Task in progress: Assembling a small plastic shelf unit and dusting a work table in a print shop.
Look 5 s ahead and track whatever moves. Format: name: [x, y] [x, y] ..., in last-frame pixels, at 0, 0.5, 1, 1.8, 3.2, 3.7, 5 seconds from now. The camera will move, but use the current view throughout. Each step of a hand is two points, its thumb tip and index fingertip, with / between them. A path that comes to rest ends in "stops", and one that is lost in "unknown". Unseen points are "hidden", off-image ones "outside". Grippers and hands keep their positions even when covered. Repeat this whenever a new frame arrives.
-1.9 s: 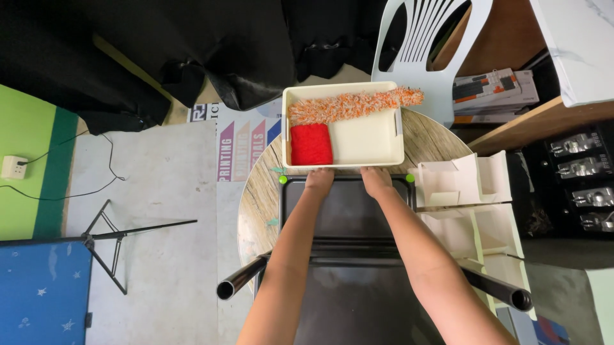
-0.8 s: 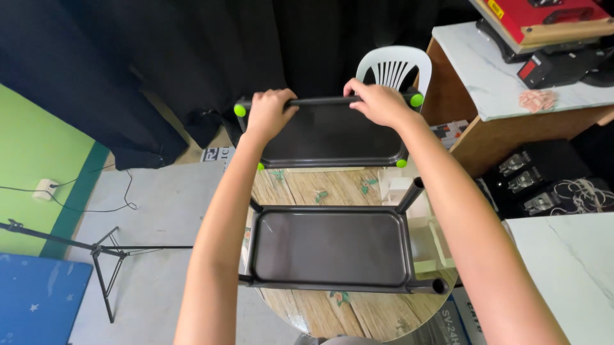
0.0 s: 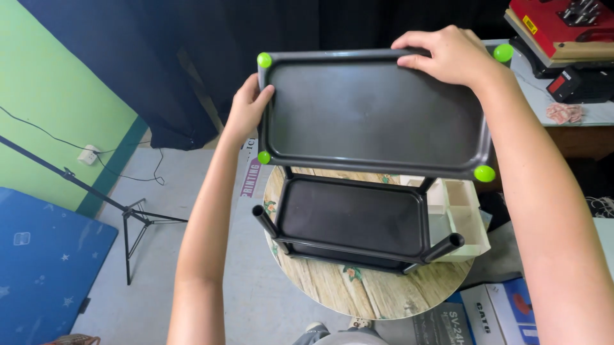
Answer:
black shelf tray with green corner caps: [374, 113] [361, 144] [369, 151] [370, 157] [379, 160] [374, 158] [362, 158]
left hand: [273, 88]/[272, 78] [275, 112]/[276, 101] [283, 120]/[283, 107] [284, 125]/[284, 113] [289, 126]/[287, 113] [276, 138]/[279, 130] [260, 201]/[260, 189]
right hand: [399, 64]/[397, 48] [379, 110]/[377, 104] [381, 117]/[379, 113] [384, 122]/[382, 118] [290, 108]/[287, 109] [280, 126]/[276, 113] [259, 196]/[245, 179]

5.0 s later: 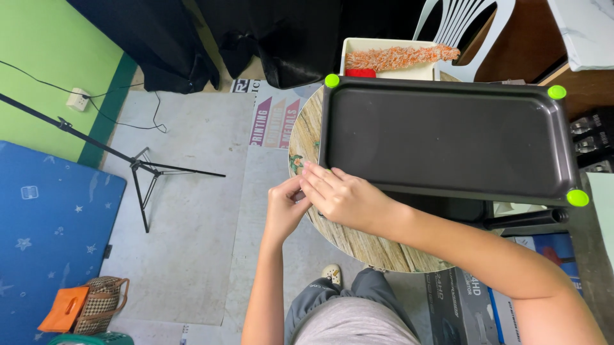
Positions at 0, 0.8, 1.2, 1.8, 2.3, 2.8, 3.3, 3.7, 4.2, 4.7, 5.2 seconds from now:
black shelf tray with green corner caps: [448, 137] [449, 143] [440, 140] [369, 140] [375, 133] [366, 136] [363, 139] [366, 144] [440, 134] [403, 142] [407, 142]
left hand: [315, 192]/[313, 179] [409, 182]/[412, 146] [484, 146]/[488, 125] [472, 105]/[486, 97] [479, 93]/[495, 89] [473, 98]/[483, 97] [473, 105]/[486, 103] [481, 103]/[489, 102] [523, 204]/[555, 179] [522, 198]/[543, 189] [516, 203]/[530, 196]
right hand: [324, 194]/[307, 176] [431, 171]/[426, 149] [555, 108]/[553, 92] [455, 124]/[460, 99] [449, 124]/[462, 88] [442, 124]/[458, 89] [443, 122]/[446, 100] [452, 122]/[457, 99] [503, 204]/[493, 177] [471, 222]/[467, 208] [480, 218]/[473, 203]

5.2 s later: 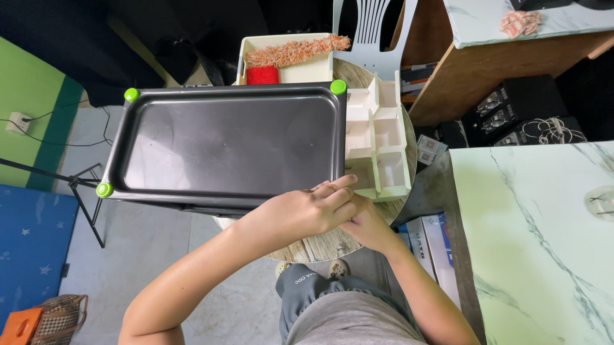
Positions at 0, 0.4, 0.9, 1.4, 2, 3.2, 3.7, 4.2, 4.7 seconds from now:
black shelf tray with green corner caps: [228, 144] [229, 143] [232, 132] [235, 126] [239, 134] [239, 142] [236, 146] [237, 157] [240, 153]
black plastic shelf frame with posts: [211, 209] [211, 209] [211, 209] [280, 183] [282, 186] [278, 202] hidden hidden hidden
left hand: [328, 207]/[338, 198] [324, 212]/[353, 199] [338, 126]/[337, 78] [351, 108]/[339, 62] [357, 116]/[341, 63] [351, 125]/[340, 80] [345, 245]/[361, 169] [342, 224]/[353, 180] [345, 226]/[354, 182]
right hand: [332, 217]/[327, 201] [337, 218]/[330, 201] [361, 82]/[348, 75] [346, 77]/[336, 70] [349, 79]/[337, 77] [360, 111]/[358, 99] [347, 209]/[349, 183] [352, 223]/[338, 193] [355, 221]/[341, 193]

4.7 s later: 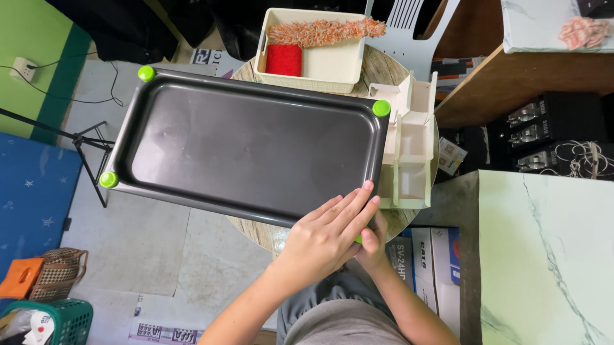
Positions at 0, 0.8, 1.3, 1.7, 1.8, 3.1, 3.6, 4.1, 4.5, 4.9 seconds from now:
black shelf tray with green corner caps: [249, 149] [261, 143] [280, 140] [315, 141] [323, 142] [325, 153] [324, 150] [323, 153] [309, 143] [295, 132]
black plastic shelf frame with posts: hidden [230, 215] [266, 213] [292, 213] [296, 214] [292, 223] [292, 219] [288, 221] [282, 212] [256, 198]
left hand: [357, 240]/[372, 195] [342, 218]/[364, 190] [187, 188]/[187, 178] [173, 183]/[195, 170] [192, 180]/[213, 169] [209, 182]/[234, 193] [219, 184]/[230, 202] [213, 188]/[228, 202] [190, 150]/[205, 151] [208, 95]/[204, 68]
right hand: [367, 230]/[354, 196] [409, 201]/[397, 186] [246, 238]/[244, 231] [204, 195]/[210, 176] [213, 185]/[209, 176] [233, 187]/[221, 190] [229, 186]/[221, 190] [231, 187]/[225, 192] [198, 216]/[221, 195] [155, 89]/[170, 85]

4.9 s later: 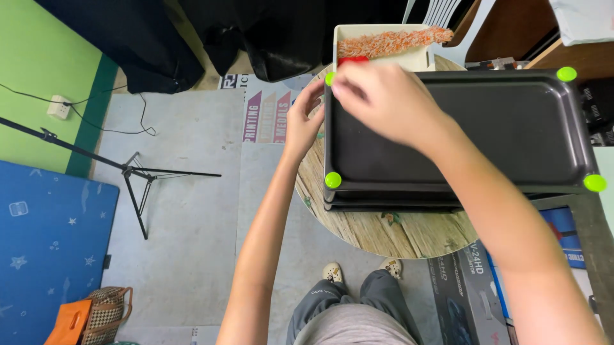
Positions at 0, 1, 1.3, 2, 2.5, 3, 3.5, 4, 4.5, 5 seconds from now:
black shelf tray with green corner caps: [456, 129] [469, 141] [472, 140] [475, 170] [501, 212] [534, 186] [526, 185] [535, 191] [501, 203] [491, 204]
black plastic shelf frame with posts: [393, 201] [396, 208] [398, 209] [331, 206] [364, 232] [406, 228] [410, 220] [409, 226] [388, 233] [413, 237]
left hand: [326, 104]/[324, 78] [335, 106]/[334, 91] [338, 103]/[337, 89] [342, 116]/[345, 97] [373, 180]/[380, 162] [393, 188]/[403, 175] [400, 172]/[409, 162] [399, 183]/[387, 166] [393, 183]/[399, 167] [399, 186]/[407, 163]
right hand: [337, 95]/[342, 91] [316, 83]/[327, 94] [314, 82]/[323, 91] [310, 100]/[322, 117] [349, 145]/[345, 158] [376, 152]/[386, 168] [386, 152]/[398, 165] [385, 162]/[394, 171] [392, 135]/[395, 140] [478, 161]/[478, 139]

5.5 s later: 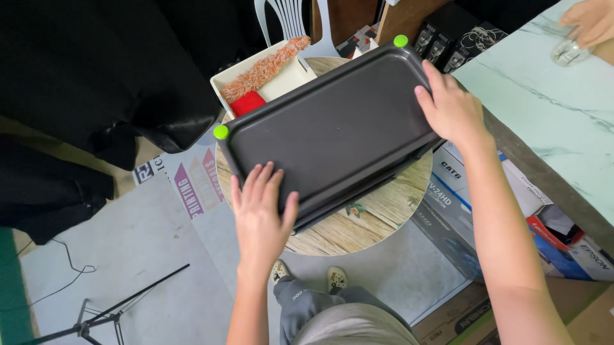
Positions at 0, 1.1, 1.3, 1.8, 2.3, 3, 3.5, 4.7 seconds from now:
black shelf tray with green corner caps: [331, 129] [357, 127] [357, 132] [333, 160] [341, 159] [343, 123] [330, 113] [296, 123]
black plastic shelf frame with posts: [350, 198] [365, 190] [365, 190] [365, 190] [365, 190] [365, 190] [346, 188] [319, 193]
left hand: [296, 197]/[283, 170] [340, 113]/[326, 74] [408, 70]/[392, 44] [458, 23]/[441, 41] [450, 37]/[444, 45] [300, 198]/[296, 164] [272, 217]/[261, 208] [296, 242]/[295, 234]
right hand: [418, 88]/[429, 60] [415, 17]/[422, 29] [407, 29]/[415, 36] [397, 61]/[400, 51] [394, 53]/[393, 46] [426, 99]/[432, 60] [457, 115]/[437, 104] [341, 222]/[351, 200]

